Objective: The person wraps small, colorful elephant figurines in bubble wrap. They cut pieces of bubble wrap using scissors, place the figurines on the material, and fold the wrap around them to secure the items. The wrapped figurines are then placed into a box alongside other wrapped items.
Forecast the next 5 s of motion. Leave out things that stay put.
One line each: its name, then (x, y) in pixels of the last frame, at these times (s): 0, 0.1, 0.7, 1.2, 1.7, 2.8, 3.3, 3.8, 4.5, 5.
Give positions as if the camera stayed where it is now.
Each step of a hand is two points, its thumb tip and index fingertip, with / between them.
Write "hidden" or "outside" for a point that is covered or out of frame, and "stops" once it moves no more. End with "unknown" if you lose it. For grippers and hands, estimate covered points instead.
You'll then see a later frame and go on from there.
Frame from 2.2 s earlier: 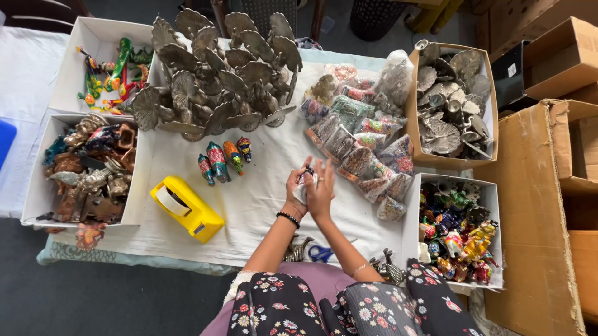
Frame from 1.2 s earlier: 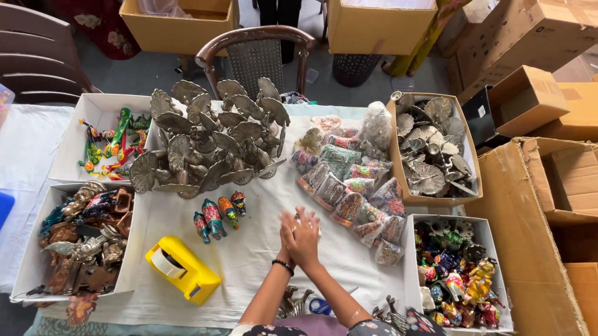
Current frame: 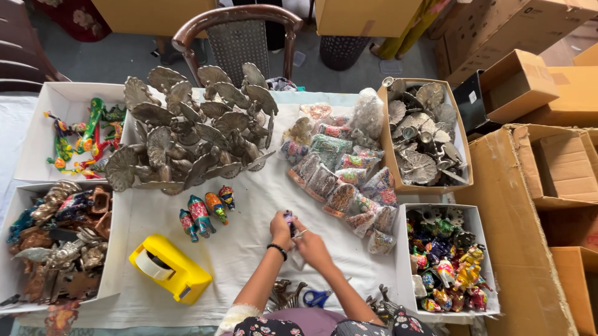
purple painted elephant figurine: (291, 224) (301, 225) (288, 221) (294, 223) (291, 237) (295, 244) (270, 220) (247, 197) (246, 202) (240, 193)
white wiping cloth: (298, 229) (311, 232) (302, 232) (296, 232) (292, 222) hidden (282, 219) (290, 231) (302, 248) (285, 237)
left hand: (282, 212)/(292, 209) (289, 207)/(291, 207) (288, 218)/(288, 213) (291, 237)/(288, 214) (283, 219)/(291, 233) (298, 218)/(301, 222) (276, 223)/(271, 209) (240, 241)/(240, 230) (291, 242)/(287, 231) (250, 222)/(239, 211)
right hand: (295, 234)/(295, 217) (306, 230)/(311, 214) (290, 237)/(284, 204) (295, 236)/(297, 213) (299, 201)/(293, 199) (290, 243)/(293, 230) (277, 219)/(284, 207) (241, 202)/(243, 187) (300, 256)/(303, 239) (245, 199)/(237, 188)

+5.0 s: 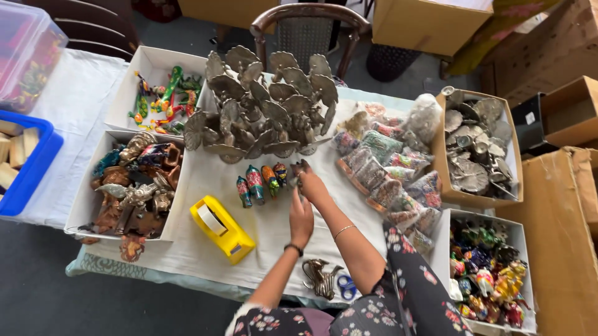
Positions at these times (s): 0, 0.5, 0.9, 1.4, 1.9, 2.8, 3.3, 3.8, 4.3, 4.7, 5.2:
purple painted elephant figurine: (297, 171) (312, 203) (344, 211) (351, 221) (353, 232) (352, 240) (334, 229) (320, 220) (328, 197) (328, 201) (328, 205)
white wiping cloth: (336, 218) (322, 206) (359, 222) (360, 236) (358, 252) (365, 263) (314, 220) (317, 241) (343, 202) (323, 199) (326, 214)
left hand: (306, 197)/(296, 186) (310, 200)/(318, 199) (354, 204)/(356, 200) (362, 217)/(361, 217) (361, 215)/(355, 221) (362, 211)/(356, 229) (309, 203)/(311, 216) (319, 191)/(315, 207) (322, 177)/(326, 182) (326, 210)/(325, 195) (323, 215)/(330, 199)
right hand: (299, 178)/(293, 167) (318, 206)/(318, 197) (355, 220)/(355, 202) (352, 233)/(347, 222) (345, 242)/(341, 238) (345, 249)/(342, 249) (316, 220)/(314, 216) (327, 208)/(316, 216) (343, 196)/(343, 192) (337, 201)/(333, 194) (331, 223)/(322, 210)

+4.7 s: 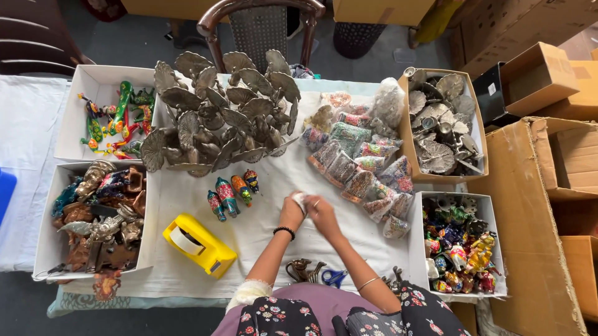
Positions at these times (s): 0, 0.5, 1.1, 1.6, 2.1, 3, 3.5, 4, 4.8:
purple painted elephant figurine: (304, 202) (305, 205) (304, 210) (302, 213) (290, 195) (261, 171) (271, 171) (273, 177) (273, 177)
white wiping cloth: (300, 200) (305, 214) (303, 203) (311, 213) (310, 220) (338, 207) (437, 156) (410, 177) (410, 177)
left hand: (305, 209)/(302, 195) (301, 216)/(306, 199) (298, 214)/(298, 202) (302, 220)/(297, 204) (284, 195)/(287, 184) (271, 184)/(271, 179) (283, 190)/(282, 180) (299, 207)/(300, 203) (296, 219)/(298, 215)
right hand: (314, 201)/(309, 194) (311, 222)/(301, 211) (304, 213)/(301, 207) (312, 224)/(316, 227) (311, 221)/(305, 211) (344, 214)/(340, 207) (431, 173)/(457, 163) (369, 318)/(366, 315) outside/(418, 331)

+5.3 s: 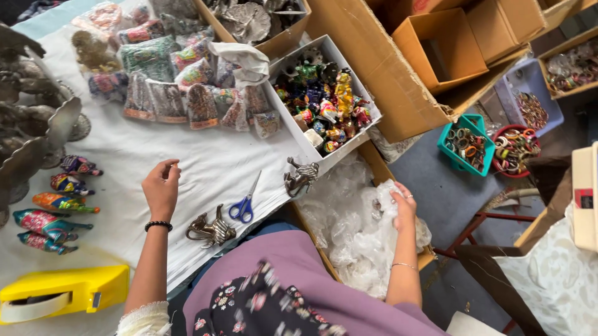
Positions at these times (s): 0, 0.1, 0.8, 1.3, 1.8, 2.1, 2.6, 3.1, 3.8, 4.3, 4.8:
clear bubble wrap sheet: hidden hidden hidden (365, 194) (356, 211) (358, 198) (302, 167) (249, 159) (227, 134) (140, 137) (143, 131)
left hand: (175, 166)/(176, 161) (178, 161)/(180, 157) (157, 173)/(159, 169) (281, 184)/(289, 189) (350, 214)/(355, 209) (344, 188)/(352, 188) (273, 128)/(278, 123) (182, 136)/(184, 128) (149, 162)/(162, 167) (116, 177)/(102, 145) (72, 197)/(79, 184)
right hand: (391, 192)/(394, 182) (389, 195)/(399, 180) (339, 196)/(336, 190) (363, 201)/(368, 195) (353, 214)/(358, 204) (348, 232)/(375, 209) (348, 225)/(371, 202) (272, 188)/(270, 181) (303, 117)/(304, 104) (165, 114)/(154, 106) (189, 90)/(166, 91)

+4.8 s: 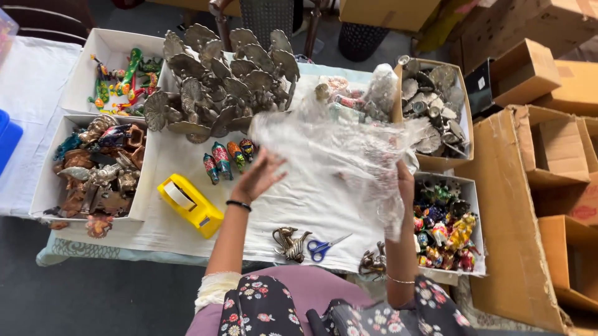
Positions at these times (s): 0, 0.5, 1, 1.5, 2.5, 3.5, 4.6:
clear bubble wrap sheet: (338, 157) (317, 180) (302, 191) (295, 186) (293, 182) (284, 175) (268, 185)
left hand: (268, 160)/(273, 156) (267, 162)/(264, 177) (255, 188)/(247, 168) (247, 204)/(238, 199) (264, 204)/(253, 202) (279, 214)/(278, 208) (288, 225)/(308, 190)
right hand: (396, 156)/(379, 147) (385, 176)/(376, 171) (343, 195)/(366, 173) (342, 201)/(346, 188) (339, 207)/(334, 193) (330, 192)/(317, 186) (327, 249)/(327, 231)

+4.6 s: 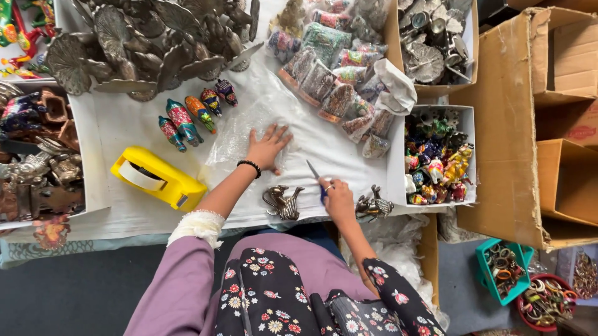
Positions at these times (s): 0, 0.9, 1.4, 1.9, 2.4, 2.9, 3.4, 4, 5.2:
clear bubble wrap sheet: (245, 137) (247, 117) (251, 112) (257, 120) (263, 121) (261, 126) (260, 133) (255, 137) (232, 97)
blue-handled scissors: (321, 185) (307, 167) (300, 161) (295, 159) (295, 159) (294, 162) (298, 162) (272, 140) (299, 153)
left hand: (276, 178)/(293, 134) (264, 176)/(288, 131) (268, 176)/(293, 131) (273, 180)/(306, 133) (280, 178)/(316, 141) (283, 177)/(314, 147) (294, 181)/(318, 143) (301, 179)/(321, 141) (274, 138)/(266, 121)
right hand: (322, 199)/(321, 181) (305, 172)/(304, 176) (300, 171)/(300, 170) (293, 167)/(296, 163) (289, 161)/(298, 165) (290, 162)/(292, 164) (294, 157)/(297, 163) (290, 154)/(287, 153) (302, 164)/(299, 165)

